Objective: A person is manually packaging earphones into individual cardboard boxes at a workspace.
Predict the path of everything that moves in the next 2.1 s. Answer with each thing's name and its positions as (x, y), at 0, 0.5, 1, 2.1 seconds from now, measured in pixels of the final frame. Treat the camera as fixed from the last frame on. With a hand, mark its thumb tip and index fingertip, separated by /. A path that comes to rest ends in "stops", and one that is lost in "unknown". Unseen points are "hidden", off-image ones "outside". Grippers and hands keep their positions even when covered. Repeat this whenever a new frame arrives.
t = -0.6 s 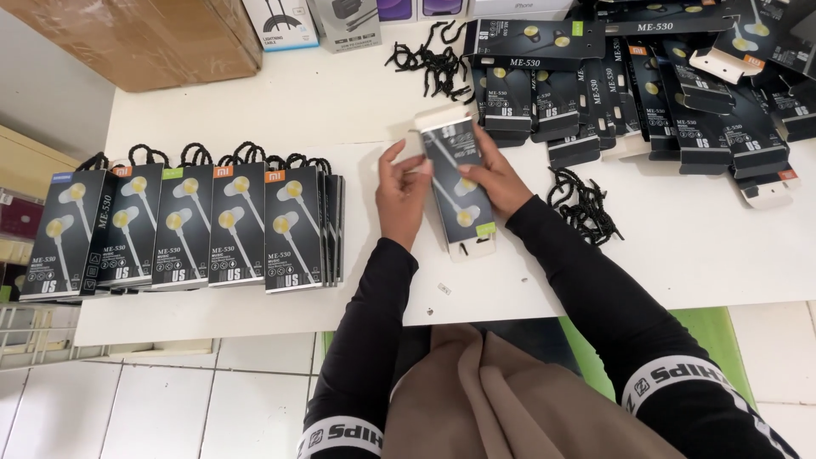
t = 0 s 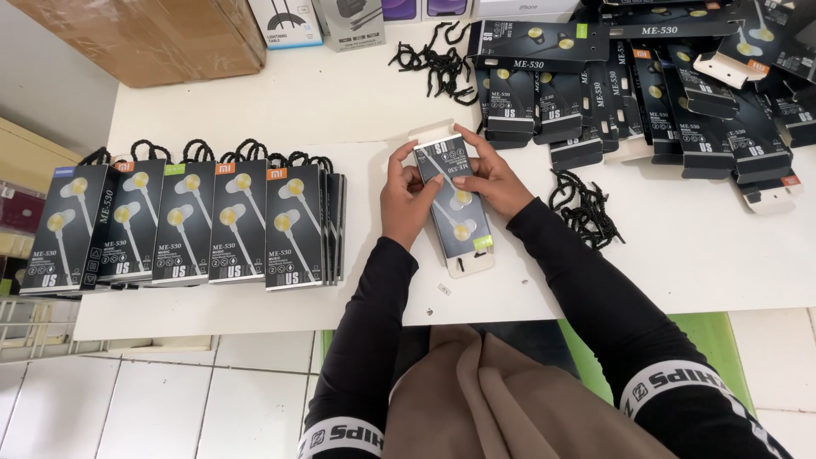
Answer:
black earphone box with green label: (454, 200) (466, 229) (460, 236) (450, 202)
left hand: (439, 179)/(417, 145) (450, 188)/(434, 184) (452, 193)/(429, 156) (405, 160)/(413, 140)
right hand: (454, 181)/(455, 127) (472, 150)/(471, 157) (465, 167)/(460, 161) (472, 153)/(477, 144)

